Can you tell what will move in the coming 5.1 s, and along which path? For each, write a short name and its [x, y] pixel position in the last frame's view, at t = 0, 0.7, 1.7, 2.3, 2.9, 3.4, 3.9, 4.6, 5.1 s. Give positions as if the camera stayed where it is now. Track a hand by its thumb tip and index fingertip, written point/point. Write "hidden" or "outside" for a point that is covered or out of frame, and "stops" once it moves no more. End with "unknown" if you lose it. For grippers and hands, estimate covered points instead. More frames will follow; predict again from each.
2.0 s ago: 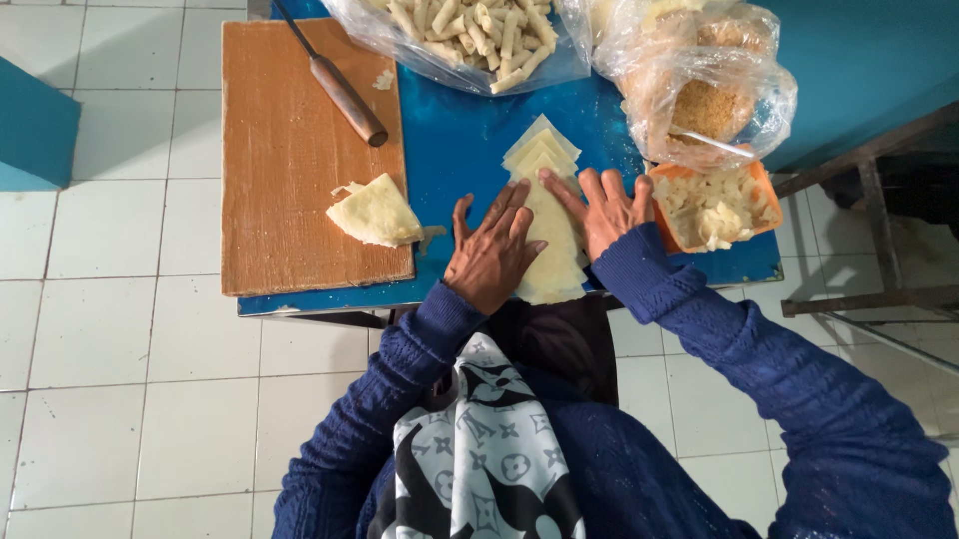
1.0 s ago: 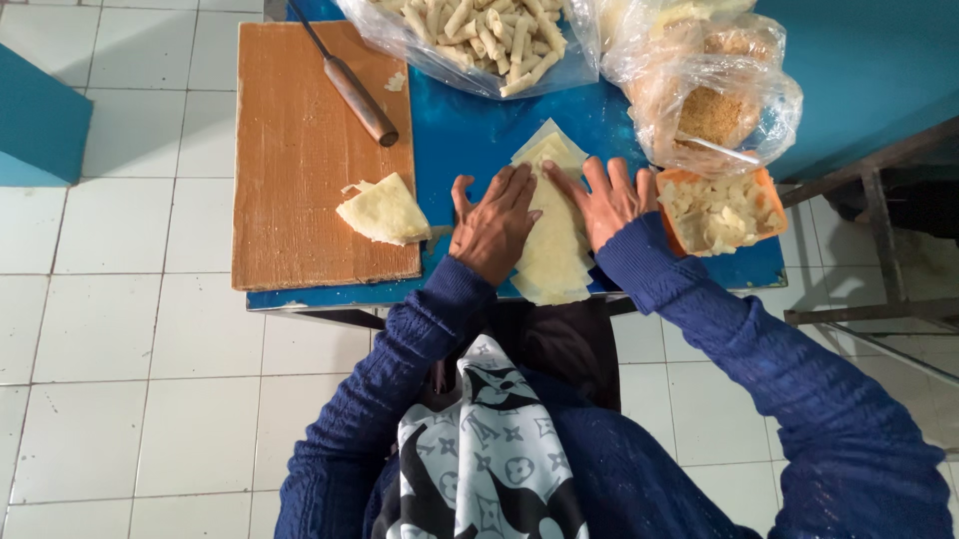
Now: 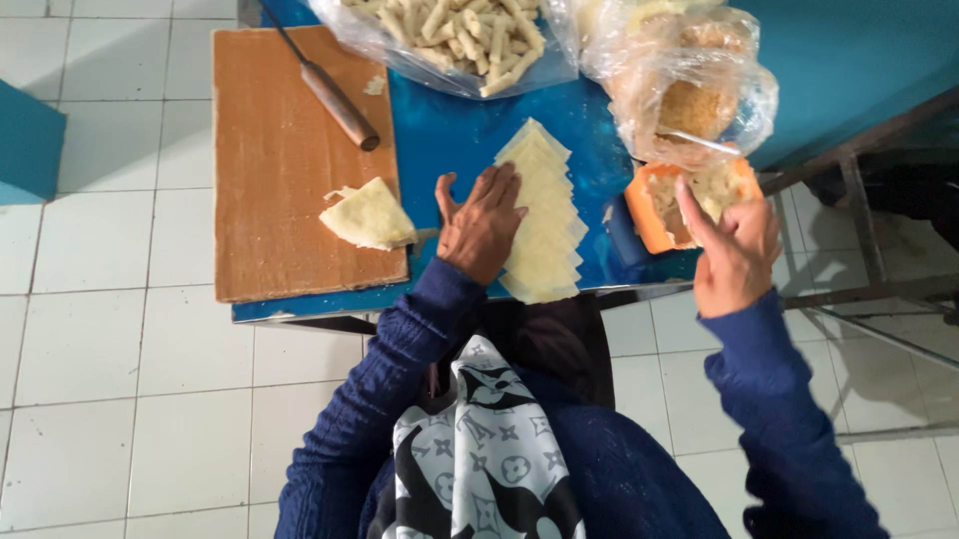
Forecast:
left hand: [519, 212]/[516, 177] [512, 214]/[509, 176] [511, 252]/[510, 202] [525, 201]/[517, 152] [522, 198]/[514, 149] [521, 196]/[513, 149] [514, 260]/[515, 213] [513, 273]/[512, 228] [514, 295]/[520, 267]
right hand: [713, 256]/[672, 189] [667, 324]/[660, 252] [592, 219]/[542, 175] [551, 127]/[513, 84] [563, 157]/[511, 117] [541, 123]/[501, 92] [589, 236]/[540, 198] [589, 217]/[563, 176] [592, 281]/[551, 245]

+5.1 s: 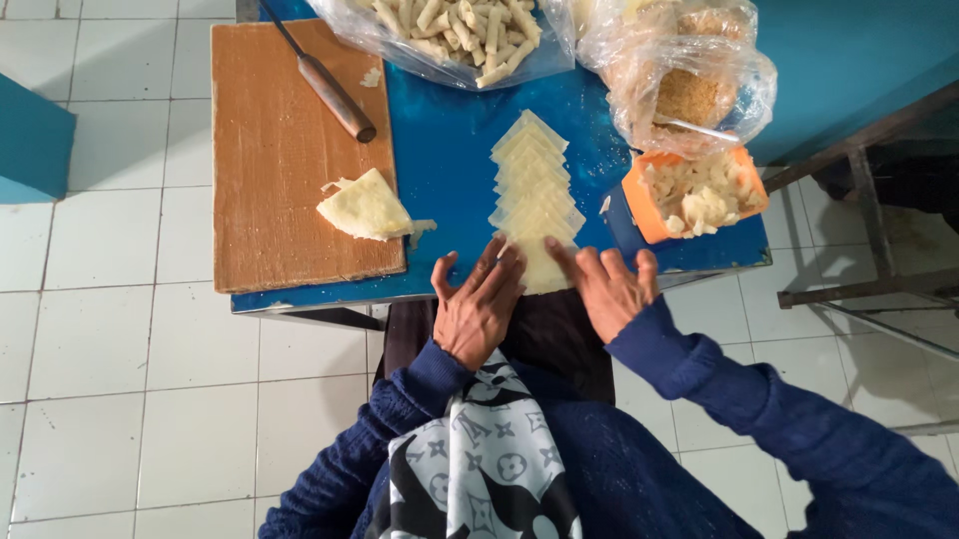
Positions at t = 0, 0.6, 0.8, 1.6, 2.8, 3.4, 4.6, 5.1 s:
white plastic spoon: [692, 127] [692, 127] [692, 127] [692, 127] [702, 124] [658, 163] [625, 229] [698, 121]
right hand: [593, 274]/[550, 238] [684, 284]/[681, 222] [682, 306]/[670, 240] [765, 154]/[741, 143] [717, 114]/[716, 110] [710, 173]/[692, 164] [679, 260]/[678, 257] [671, 207]/[661, 196]

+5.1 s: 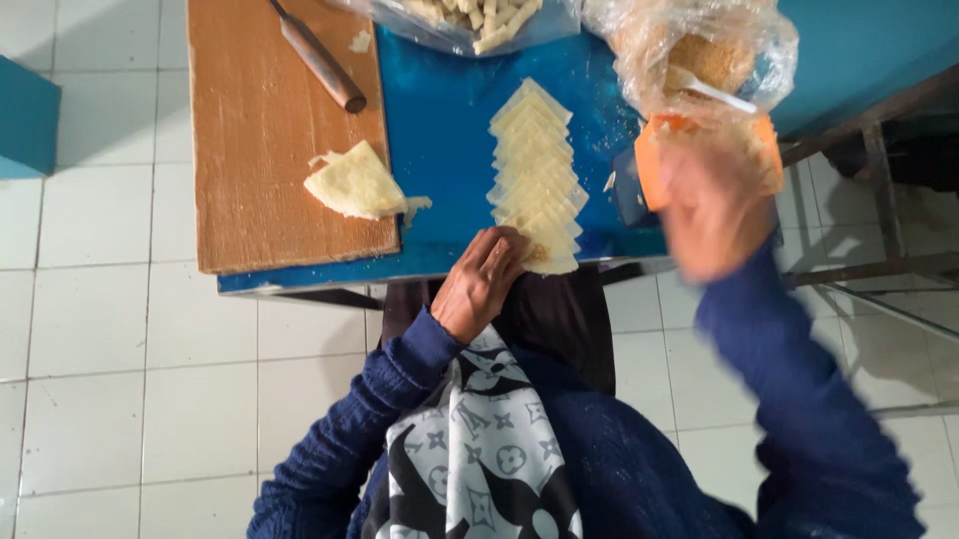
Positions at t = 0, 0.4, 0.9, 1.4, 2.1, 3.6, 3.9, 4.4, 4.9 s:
thin pastry wrapper: [544, 252] [545, 248] [541, 247] [540, 250] [540, 235] [562, 137] hidden hidden hidden
left hand: [521, 269]/[522, 241] [519, 267]/[519, 243] [522, 255]/[525, 243] [532, 261]/[528, 246] [529, 238]/[524, 234] [541, 277]/[545, 233] [543, 281]/[559, 242] [517, 245]/[499, 229] [511, 237]/[510, 227]
right hand: [679, 184]/[669, 172] [573, 289]/[579, 259] [559, 254]/[556, 245] [550, 254]/[549, 242] [551, 240]/[550, 232] [572, 137]/[573, 88] outside [723, 70]/[722, 83] [719, 66]/[719, 60]

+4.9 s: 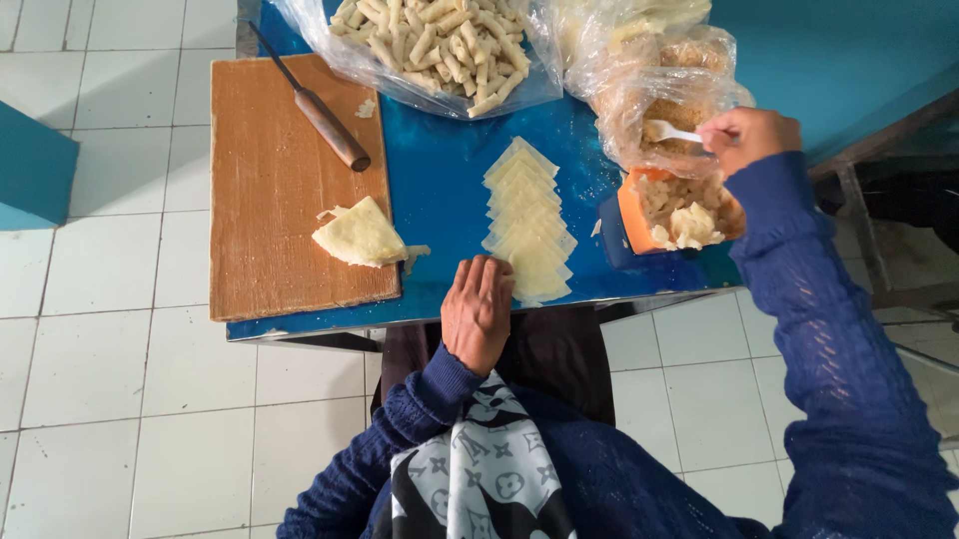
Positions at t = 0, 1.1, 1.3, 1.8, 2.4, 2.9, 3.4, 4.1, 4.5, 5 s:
white plastic spoon: [679, 135] [561, 275] [560, 275] [562, 279] [607, 259] [677, 134] [688, 143] stops
left hand: [507, 279]/[505, 270] [499, 282]/[498, 271] [495, 277]/[498, 272] [506, 276]/[505, 270] [517, 279]/[513, 267] [511, 284]/[507, 264] [513, 285]/[511, 268] [523, 303]/[521, 268] [523, 315]/[521, 275] [518, 269]/[516, 262]
right hand: [693, 120]/[692, 115] [595, 282]/[594, 278] [593, 284]/[590, 276] [597, 284]/[592, 278] [645, 268]/[640, 260] [699, 153]/[685, 135] [573, 289]/[581, 288] [558, 298]/[551, 281] [559, 281]/[559, 278] [552, 272]/[539, 259]

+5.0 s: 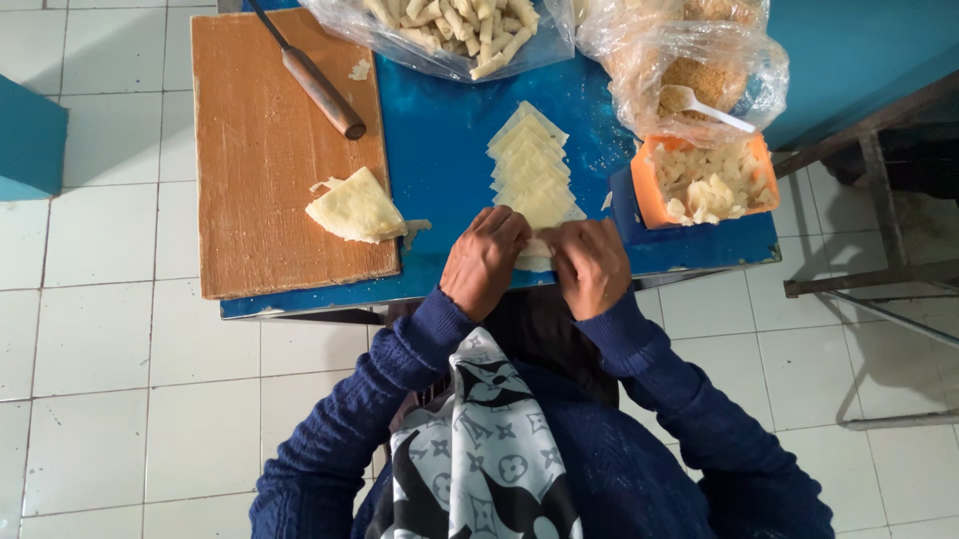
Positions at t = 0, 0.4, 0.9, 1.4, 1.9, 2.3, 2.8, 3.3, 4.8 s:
white plastic spoon: [707, 109] [707, 109] [707, 109] [707, 109] [707, 109] [707, 109] [707, 109] [707, 109] [574, 229]
thin pastry wrapper: [536, 244] [535, 255] [537, 242] [535, 244] [540, 233] [536, 220] [558, 201] hidden hidden
left hand: [523, 244]/[521, 237] [529, 264]/[527, 246] [528, 243]/[527, 237] [529, 255]/[530, 235] [527, 232]/[530, 222] [528, 258]/[531, 231] [549, 293]/[558, 246] [552, 286]/[552, 240] [511, 251]/[507, 232]
right hand: [558, 247]/[545, 233] [545, 253]/[545, 243] [547, 245]/[550, 239] [544, 243]/[551, 233] [565, 238]/[554, 224] [572, 237]/[548, 210] [567, 201]/[560, 168] unknown

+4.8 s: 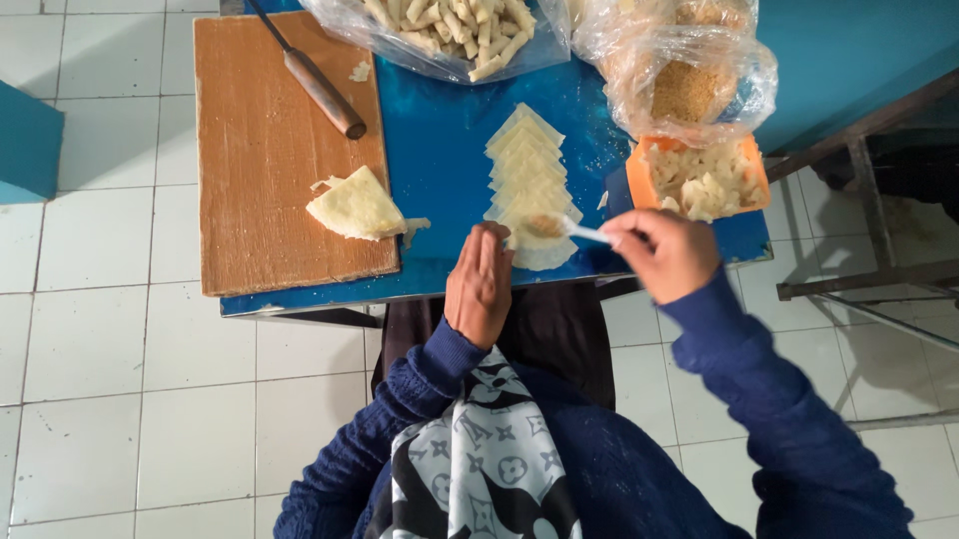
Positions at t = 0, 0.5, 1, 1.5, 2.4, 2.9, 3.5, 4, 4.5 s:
white plastic spoon: [571, 229] [560, 250] [716, 109] [693, 110] stops
left hand: [508, 251]/[505, 232] [509, 252]/[514, 227] [509, 245]/[508, 218] [509, 256]/[503, 220] [536, 284]/[533, 237] [524, 239]/[525, 233] [527, 242]/[527, 233] [524, 227]/[521, 227] [527, 235]/[527, 223]
right hand: [617, 235]/[612, 226] [606, 262]/[594, 251] [746, 129]/[745, 139] [572, 251]/[582, 243] [566, 254]/[562, 247] [554, 229]/[553, 226] [545, 241]/[549, 232] [544, 232]/[546, 223] [544, 234]/[542, 221]

